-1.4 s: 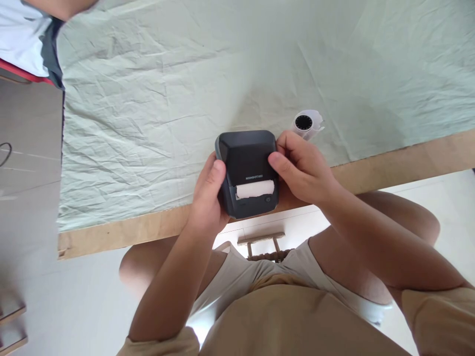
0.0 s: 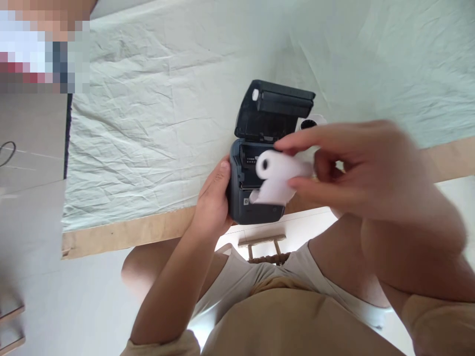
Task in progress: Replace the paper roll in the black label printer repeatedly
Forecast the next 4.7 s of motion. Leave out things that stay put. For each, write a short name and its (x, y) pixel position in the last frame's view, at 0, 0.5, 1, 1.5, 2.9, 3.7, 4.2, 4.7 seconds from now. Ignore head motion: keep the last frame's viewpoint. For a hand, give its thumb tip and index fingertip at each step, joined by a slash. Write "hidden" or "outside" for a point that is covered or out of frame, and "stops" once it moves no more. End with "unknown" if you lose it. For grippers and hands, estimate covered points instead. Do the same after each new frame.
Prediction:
white paper roll with narrow core: (282, 173) (373, 103) (352, 107) stops
white paper roll with wide core: (307, 126) (307, 126) (307, 126) (305, 132) (262, 166) (258, 175) stops
left hand: (232, 151)/(243, 161) (229, 149)/(243, 161) (226, 147)/(243, 159) (228, 151)/(243, 161) (254, 167)/(245, 157) (265, 190)/(241, 159) (263, 188)/(236, 159) (265, 194)/(238, 159)
right hand: (281, 176)/(266, 161) (334, 115)/(346, 109) (339, 117)/(345, 87) (291, 147)/(303, 121) (271, 164)/(269, 173) (297, 154)/(308, 134) (259, 200)/(295, 87) (266, 182)/(306, 84)

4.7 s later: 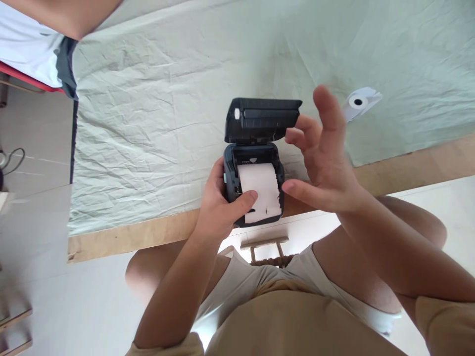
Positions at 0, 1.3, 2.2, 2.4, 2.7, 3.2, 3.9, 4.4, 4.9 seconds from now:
white paper roll with wide core: (258, 182) hidden (261, 175) (265, 178) (269, 178) (329, 129) (301, 137) stops
left hand: (265, 197)/(238, 163) (238, 167)/(247, 154) (226, 153)/(238, 170) (234, 154)/(243, 170) (237, 154)/(242, 173) (228, 151)/(239, 170) (228, 152)/(238, 171) (226, 151)/(241, 167) (226, 151)/(241, 167)
right hand: (266, 185)/(302, 90) (268, 184)/(258, 140) (293, 144)/(305, 143) (275, 159)/(271, 168) (281, 176)/(261, 167) (293, 133)/(312, 136) (336, 120)/(358, 69) (326, 125)/(338, 102) (327, 152)/(371, 67)

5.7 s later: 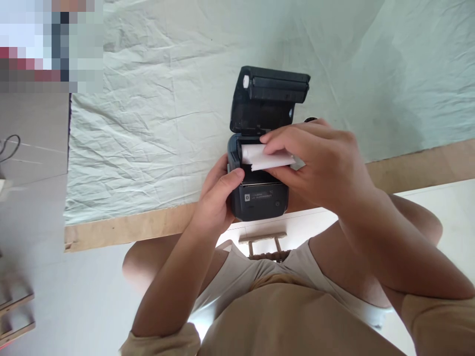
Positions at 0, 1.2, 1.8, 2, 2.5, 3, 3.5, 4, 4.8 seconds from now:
white paper roll with narrow core: (267, 156) hidden hidden hidden (271, 171) hidden (370, 100) (374, 100) (374, 100)
white paper roll with wide core: (310, 121) (310, 121) (310, 121) (310, 121) (310, 121) (310, 121) (310, 121) (310, 129) (306, 130)
left hand: (249, 160)/(250, 161) (256, 176)/(244, 151) (235, 145)/(246, 154) (238, 144)/(243, 159) (240, 146)/(244, 163) (225, 146)/(234, 158) (227, 142)/(237, 154) (217, 141)/(238, 152) (223, 139)/(240, 152)
right hand: (268, 151)/(273, 163) (258, 175)/(289, 168) (268, 173)/(302, 169) (267, 189)/(306, 170) (279, 152)/(282, 164) outside/(387, 75) (340, 109)/(357, 93) (296, 143)/(295, 115) (296, 144)/(291, 123)

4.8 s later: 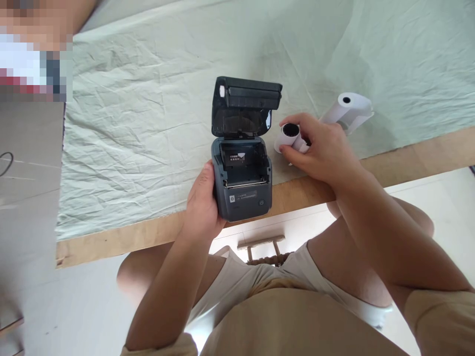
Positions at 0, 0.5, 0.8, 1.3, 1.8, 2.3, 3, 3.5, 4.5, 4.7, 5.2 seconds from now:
white paper roll with wide core: (288, 136) (315, 111) (257, 160) (242, 177) (244, 178) hidden hidden (245, 189) (322, 105) (316, 114) (308, 129)
left hand: (209, 149)/(228, 160) (214, 152)/(230, 161) (232, 164)/(235, 162) (228, 166)/(230, 159) (256, 190)/(227, 159) (238, 173)/(230, 162) (213, 150)/(229, 166) (220, 152)/(226, 173) (218, 152)/(227, 161) (212, 152)/(226, 162) (211, 152)/(228, 160)
right hand: (282, 149)/(275, 130) (302, 122)/(315, 81) (253, 159)/(256, 164) (250, 188)/(254, 192) (269, 154)/(273, 96) (272, 158)/(279, 167) (250, 185)/(247, 139) (261, 164)/(255, 149) (309, 106)/(304, 124) (293, 126)/(296, 124) (280, 131)/(298, 128)

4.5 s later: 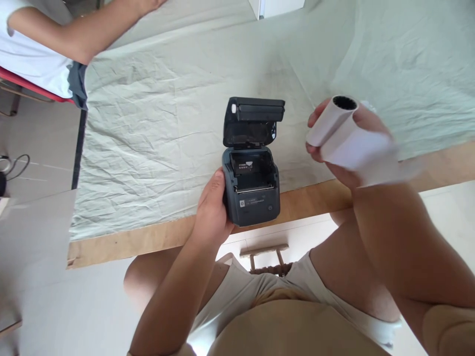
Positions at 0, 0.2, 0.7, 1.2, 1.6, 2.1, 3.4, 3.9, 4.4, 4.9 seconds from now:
white paper roll with narrow core: (340, 127) (340, 127) (340, 127) (340, 127) (344, 118) (334, 129) hidden (256, 166) (251, 184) (253, 187)
white paper roll with wide core: (331, 121) (325, 127) (316, 141) (295, 145) stops
left hand: (230, 160)/(237, 168) (223, 159)/(236, 169) (222, 159)/(237, 168) (222, 161)/(238, 169) (221, 158)/(237, 168) (222, 159)/(236, 169) (230, 159)/(242, 171) (244, 170)/(246, 168) (246, 174)/(246, 172) (265, 191)/(241, 170)
right hand: (317, 120)/(311, 135) (301, 137)/(304, 135) (288, 141)/(305, 138) (291, 156)/(294, 119) (330, 132)/(337, 103) (324, 144)/(327, 113) unknown

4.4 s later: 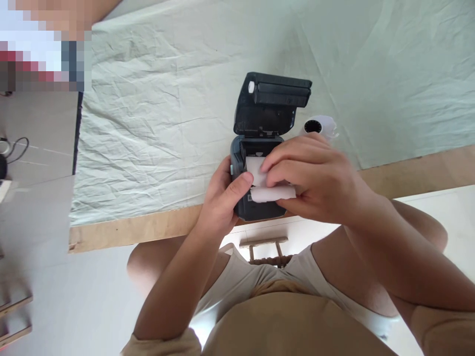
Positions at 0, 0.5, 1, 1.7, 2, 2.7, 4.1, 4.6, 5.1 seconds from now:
white paper roll with narrow core: (264, 172) (265, 175) (266, 178) hidden hidden hidden (282, 180) (411, 105) (377, 107)
left hand: (256, 162)/(253, 161) (274, 182)/(248, 159) (274, 181)/(246, 157) (268, 169)/(248, 158) (263, 171)/(248, 157) (245, 156)/(251, 153) (247, 156)/(253, 160) (255, 158)/(248, 156) (255, 157)/(249, 154)
right hand: (271, 178)/(276, 190) (300, 150)/(302, 161) (268, 181)/(282, 162) (265, 170)/(308, 169) (266, 170)/(306, 168) (265, 169)/(305, 167) (278, 181)/(274, 172) (360, 102)/(385, 106) (348, 118)/(366, 86)

